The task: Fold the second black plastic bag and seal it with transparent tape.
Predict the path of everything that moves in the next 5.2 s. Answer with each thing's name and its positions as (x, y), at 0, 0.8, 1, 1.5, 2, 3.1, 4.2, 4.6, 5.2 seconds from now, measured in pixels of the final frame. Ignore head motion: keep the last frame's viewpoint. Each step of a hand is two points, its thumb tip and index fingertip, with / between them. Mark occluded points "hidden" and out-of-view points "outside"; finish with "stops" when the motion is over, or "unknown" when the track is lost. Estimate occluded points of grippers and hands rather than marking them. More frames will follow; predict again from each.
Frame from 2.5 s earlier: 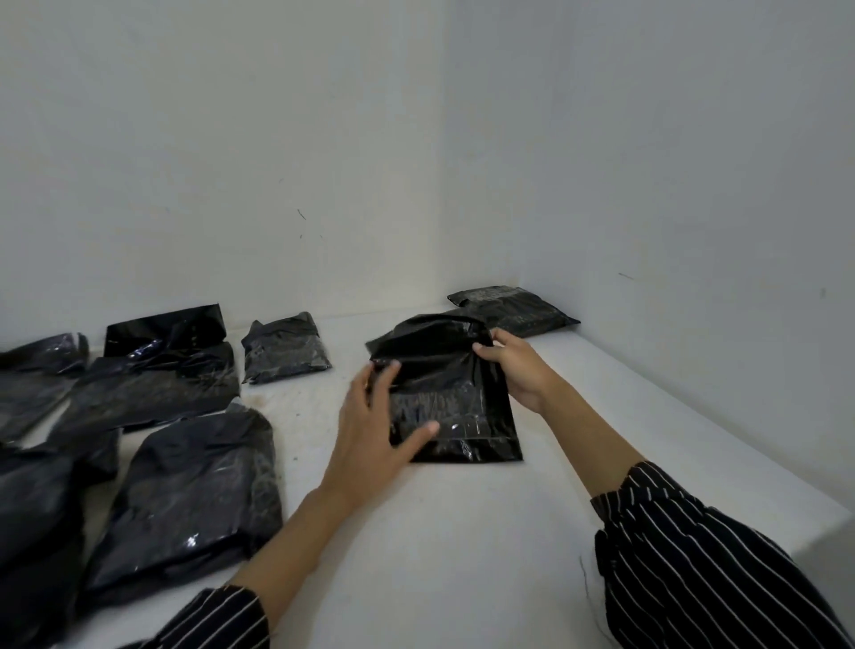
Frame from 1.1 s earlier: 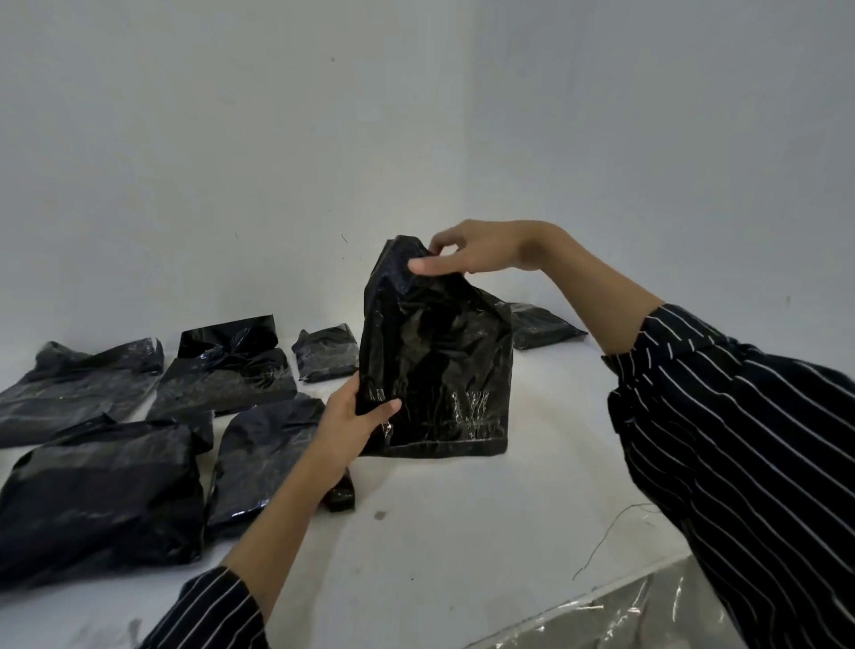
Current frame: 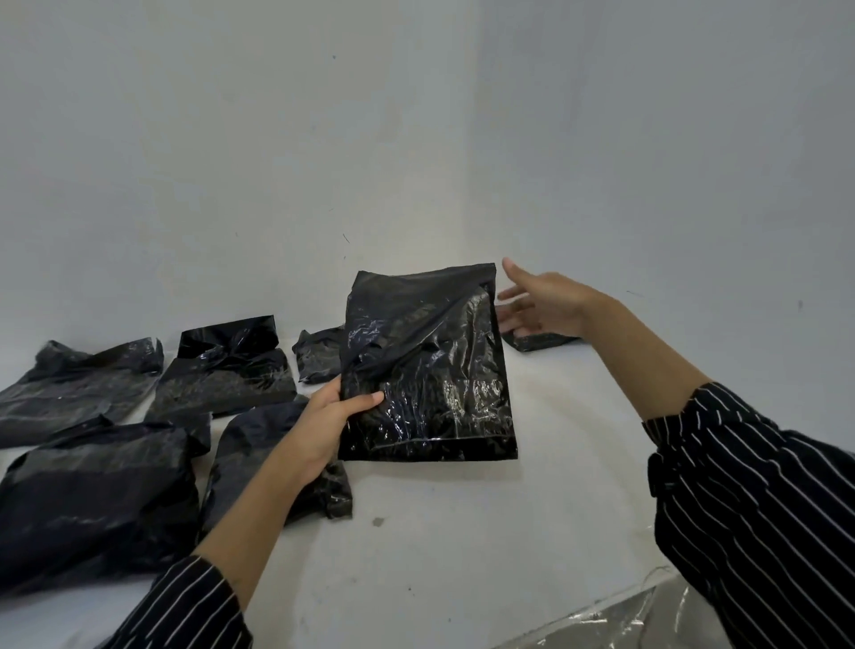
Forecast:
medium black plastic bag: (427, 364) (452, 370) (450, 378) (462, 386) (471, 461) (469, 464) (472, 463) stops
left hand: (382, 398)/(387, 378) (412, 400)/(409, 379) (418, 389)/(400, 371) (401, 369)/(400, 320) (421, 422)/(411, 376) (416, 423)/(380, 407) (399, 405)/(407, 397) (392, 413)/(411, 411) (418, 400)/(397, 424)
right hand: (496, 266)/(493, 302) (507, 270)/(497, 299) (496, 327)/(495, 319) (524, 341)/(504, 310) (522, 408)/(515, 380) (499, 424)/(527, 412) (520, 403)/(509, 393) (530, 411)/(513, 408) (518, 409)/(513, 417)

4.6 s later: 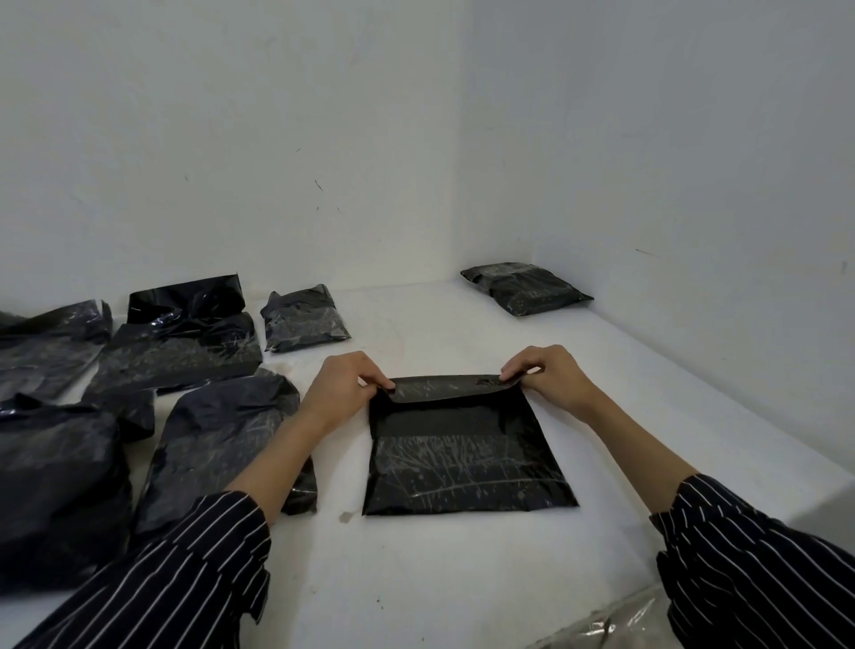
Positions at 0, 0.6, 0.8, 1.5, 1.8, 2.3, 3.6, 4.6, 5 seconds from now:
medium black plastic bag: (461, 448) (463, 446) (462, 445) (464, 441) (466, 437) (466, 444) (475, 472) stops
left hand: (369, 387)/(391, 385) (399, 373)/(373, 400) (397, 389)/(383, 376) (393, 398)/(374, 386) (378, 378)/(374, 372) (385, 405)/(403, 399) (414, 464)/(422, 435) (472, 488)/(446, 421) (458, 477)/(444, 419)
right hand: (524, 384)/(505, 381) (510, 382)/(504, 390) (512, 388)/(507, 374) (518, 378)/(518, 370) (518, 377)/(520, 363) (533, 399)/(523, 394) (541, 462)/(537, 460) (476, 467)/(483, 419) (571, 484)/(560, 489)

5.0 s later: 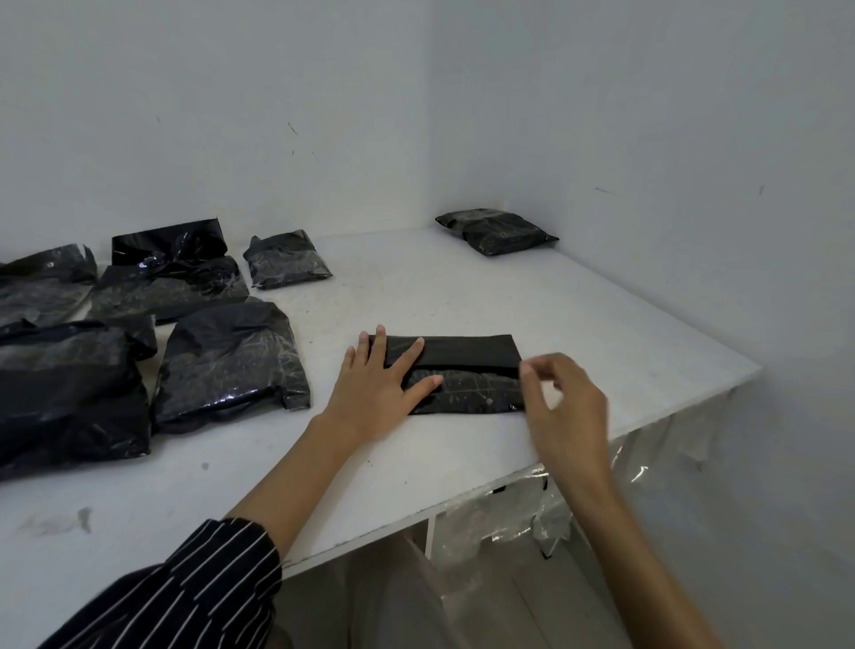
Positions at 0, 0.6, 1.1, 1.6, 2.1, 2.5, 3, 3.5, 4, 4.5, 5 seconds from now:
transparent tape strip: hidden (464, 529) (481, 545) (506, 562) (476, 386) (455, 357) (441, 337) (451, 349) (446, 354) (439, 349) (439, 356)
left hand: (433, 377)/(421, 334) (433, 376)/(419, 335) (433, 375)/(419, 336) (432, 370)/(417, 341) (415, 327)/(428, 357) (424, 315)/(429, 347) (430, 338)/(415, 337) (400, 319)/(399, 327) (381, 321)/(388, 329) (387, 326)/(380, 339) (386, 342)/(372, 356)
right hand: (525, 366)/(516, 372) (480, 517)/(478, 514) (495, 537)/(501, 557) (515, 521)/(511, 548) (513, 380)/(517, 391) (456, 326)/(454, 331) (419, 326)/(447, 324) (431, 327)/(443, 326) (486, 352)/(493, 349) (486, 346)/(484, 344) (486, 354)/(486, 355)

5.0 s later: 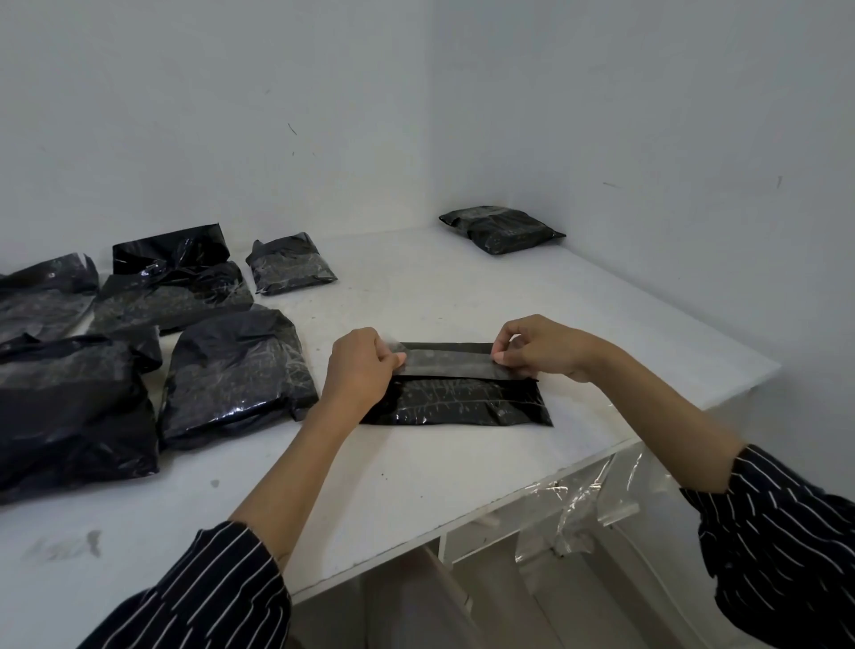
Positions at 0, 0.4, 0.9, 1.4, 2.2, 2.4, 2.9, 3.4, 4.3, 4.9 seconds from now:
medium black plastic bag: (456, 388) (453, 385) (454, 384) (450, 382) (456, 387) (455, 383) (459, 382) (465, 337) (501, 221) (498, 207)
transparent tape strip: (450, 363) (449, 373) (448, 373) (450, 375) (460, 375) (454, 373) (459, 373) (461, 322) (496, 226) (500, 209)
left hand: (396, 349)/(383, 365) (398, 355)/(383, 368) (394, 350)/(380, 324) (448, 390)/(392, 346) (450, 354)/(441, 349) (434, 351)/(419, 330) (397, 341)/(366, 339) (403, 312)/(406, 316) (479, 243)/(472, 247) (494, 229)/(481, 226)
right hand: (498, 359)/(498, 360) (494, 360)/(495, 362) (500, 348)/(497, 327) (467, 396)/(497, 355) (478, 347)/(480, 352) (469, 353)/(477, 335) (517, 336)/(521, 334) (523, 276)/(518, 284) (523, 240)/(525, 229) (532, 218)/(540, 212)

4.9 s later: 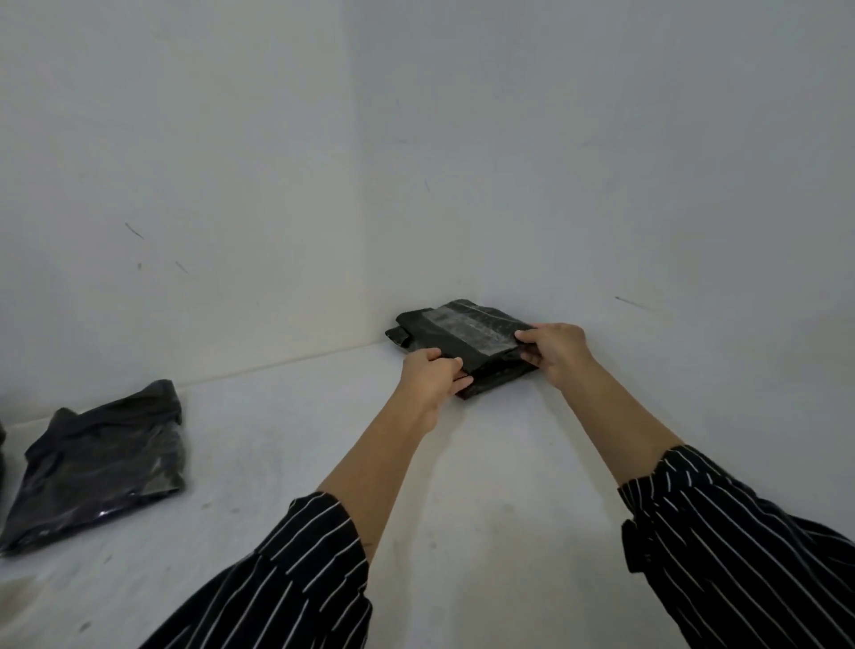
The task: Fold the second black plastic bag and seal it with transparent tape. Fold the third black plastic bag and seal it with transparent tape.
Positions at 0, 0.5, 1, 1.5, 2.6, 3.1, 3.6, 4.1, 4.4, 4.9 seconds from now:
medium black plastic bag: (465, 335) (468, 338) (471, 355) stops
small black plastic bag: (101, 463) (101, 463) (101, 463) (106, 454) outside hidden hidden outside outside outside
left hand: (460, 366)/(442, 353) (468, 361)/(450, 347) (257, 418)/(262, 429) (73, 460)/(9, 453) outside outside outside outside outside outside
right hand: (514, 338)/(526, 332) (520, 341)/(528, 342) (384, 398)/(386, 394) (161, 452)/(202, 441) outside unknown

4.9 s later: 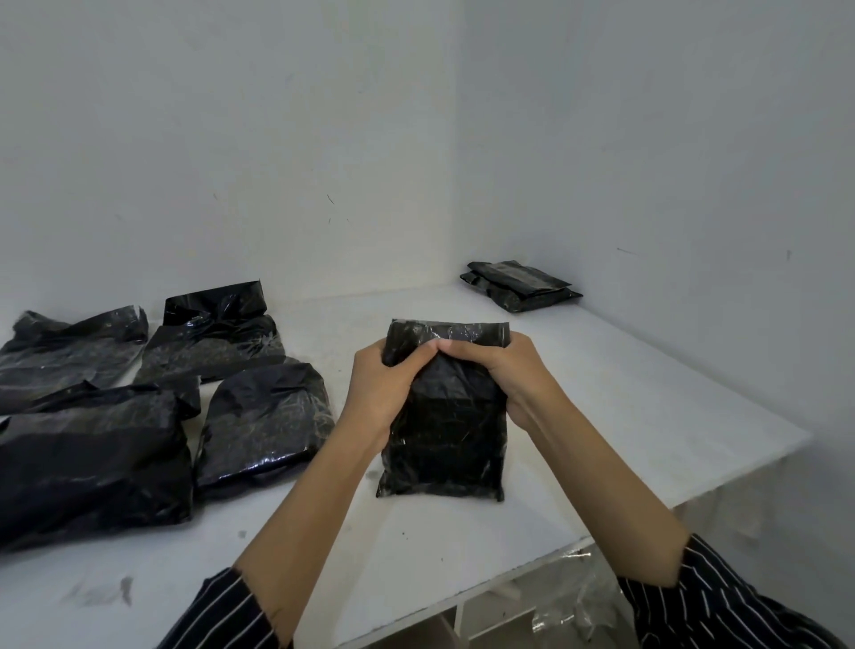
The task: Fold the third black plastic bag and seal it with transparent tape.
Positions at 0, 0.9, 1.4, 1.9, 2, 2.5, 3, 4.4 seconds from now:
small black plastic bag: (446, 412) (453, 440) (459, 454) (462, 458) (463, 458) (466, 475) stops
left hand: (432, 337)/(434, 342) (398, 357)/(412, 386) (410, 417)/(408, 409) (410, 419)/(403, 419) (410, 420)/(402, 421) (407, 446)/(415, 440) (414, 458)/(414, 454) (479, 482)/(433, 457)
right hand: (442, 345)/(444, 339) (486, 382)/(474, 381) (497, 415)/(502, 413) (500, 418)/(499, 412) (503, 418)/(500, 411) (502, 443)/(503, 438) (505, 448)/(504, 449) (532, 470)/(523, 464)

